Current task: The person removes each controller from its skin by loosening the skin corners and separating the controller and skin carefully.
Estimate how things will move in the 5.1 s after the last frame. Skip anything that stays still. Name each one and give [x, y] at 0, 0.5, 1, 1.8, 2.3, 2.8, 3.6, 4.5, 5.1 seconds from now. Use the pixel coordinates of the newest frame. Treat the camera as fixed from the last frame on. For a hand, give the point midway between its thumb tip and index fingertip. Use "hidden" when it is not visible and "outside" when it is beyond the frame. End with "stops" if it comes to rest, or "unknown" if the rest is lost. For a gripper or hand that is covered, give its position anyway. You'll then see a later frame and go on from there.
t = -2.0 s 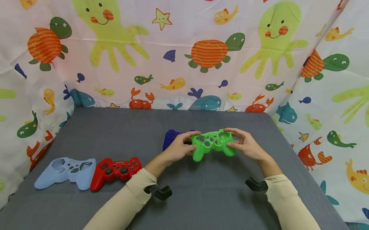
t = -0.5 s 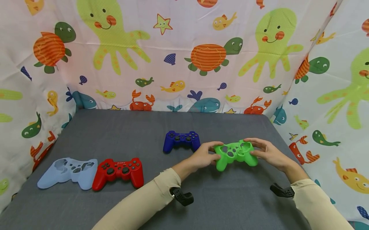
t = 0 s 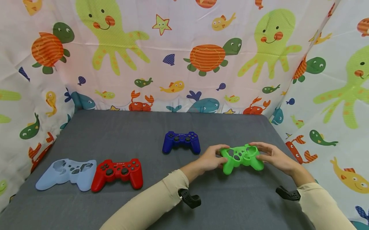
green controller skin: [241, 157] [247, 158] [251, 159] [260, 163] [260, 166] stops
left hand: [230, 153] [235, 155] [240, 157] [248, 160] [249, 164] [252, 166] [250, 166] [241, 159] [226, 153]
right hand: [252, 149] [256, 152] [262, 153] [269, 156] [269, 159] [271, 161] [270, 161] [272, 158] [258, 150]

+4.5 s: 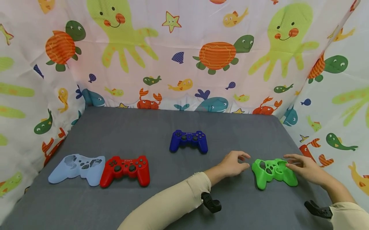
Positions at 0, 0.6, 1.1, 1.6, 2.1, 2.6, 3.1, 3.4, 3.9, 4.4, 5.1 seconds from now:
left hand: [250, 161] [235, 155] [222, 152] [210, 150] [195, 145] [182, 138] [177, 133] stops
right hand: [283, 161] [268, 152] [243, 148] [227, 146] [217, 144] [211, 140] [205, 139] [204, 138] stops

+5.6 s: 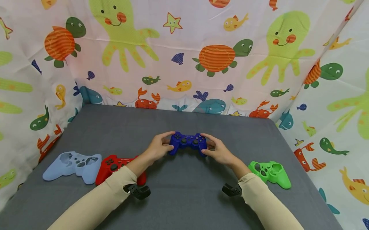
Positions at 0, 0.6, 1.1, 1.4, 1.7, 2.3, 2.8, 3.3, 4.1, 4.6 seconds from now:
dark blue controller: [188, 141] [192, 144] [196, 147] [200, 150] [205, 152] [210, 155] [213, 157] [218, 158] [225, 162] [230, 164]
left hand: [177, 139] [179, 142] [184, 145] [187, 148] [191, 150] [196, 153] [200, 156] [205, 157] [212, 161] [216, 163]
right hand: [202, 142] [206, 145] [210, 148] [214, 150] [218, 152] [223, 155] [227, 157] [231, 159] [239, 162] [243, 165]

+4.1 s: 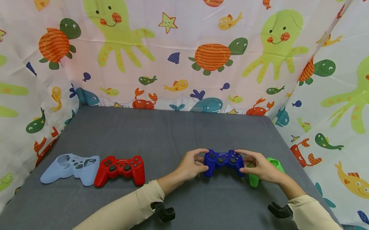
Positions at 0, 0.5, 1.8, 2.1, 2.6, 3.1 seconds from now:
dark blue controller: [223, 160] [228, 162] [230, 169] stops
left hand: [210, 159] [214, 161] [216, 168] [215, 170] stops
right hand: [237, 159] [241, 162] [243, 169] stops

